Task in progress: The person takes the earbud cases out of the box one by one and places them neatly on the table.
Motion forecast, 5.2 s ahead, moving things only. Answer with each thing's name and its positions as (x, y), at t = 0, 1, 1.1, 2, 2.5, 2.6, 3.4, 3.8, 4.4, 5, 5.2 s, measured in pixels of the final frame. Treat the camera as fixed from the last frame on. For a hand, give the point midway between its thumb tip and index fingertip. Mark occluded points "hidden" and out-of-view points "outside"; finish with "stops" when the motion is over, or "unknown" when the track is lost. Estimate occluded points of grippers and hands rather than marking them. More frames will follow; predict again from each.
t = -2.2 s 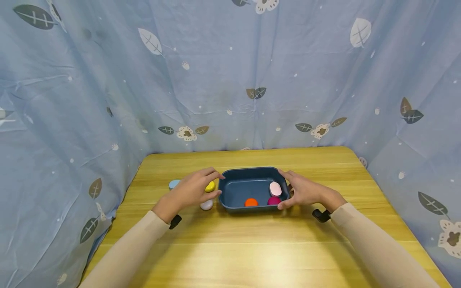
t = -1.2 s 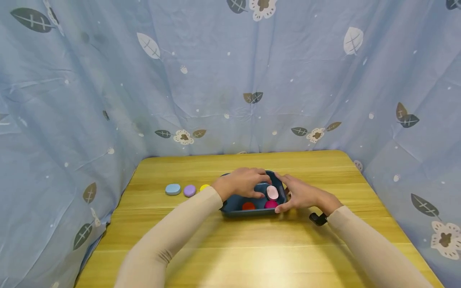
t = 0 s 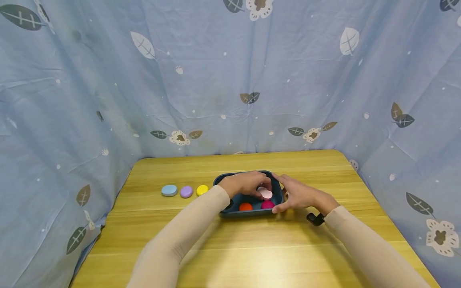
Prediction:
light pink oval earbud case: (266, 193) (237, 191) (233, 191) (195, 195) (184, 203) (184, 204) (182, 208) stops
left hand: (265, 196) (235, 194) (232, 194) (194, 198) (184, 204) (183, 205) (182, 210) (187, 200) (220, 194) (243, 200) (245, 204)

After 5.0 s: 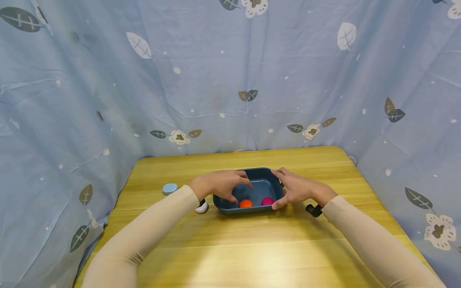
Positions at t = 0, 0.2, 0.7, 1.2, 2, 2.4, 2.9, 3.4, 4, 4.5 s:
orange round earbud case: (246, 204) (246, 204) (246, 205) (242, 199) (211, 188) (191, 193) (169, 201) (164, 205) (165, 205) hidden
left hand: (243, 197) (245, 201) (245, 208) (241, 201) (211, 190) (190, 195) (169, 204) (164, 207) (165, 206) (184, 192)

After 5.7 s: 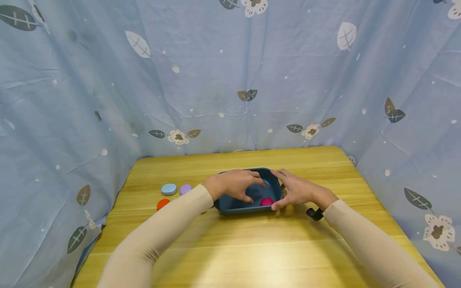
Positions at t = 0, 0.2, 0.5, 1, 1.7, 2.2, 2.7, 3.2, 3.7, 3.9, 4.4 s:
magenta round earbud case: (267, 202) (267, 202) (267, 202) (265, 202) (255, 190) (230, 186) (195, 189) (167, 195) (148, 202) (146, 205) (147, 206)
left hand: (257, 196) (261, 200) (266, 204) (264, 203) (254, 192) (229, 189) (193, 191) (166, 197) (148, 204) (145, 207) (145, 208)

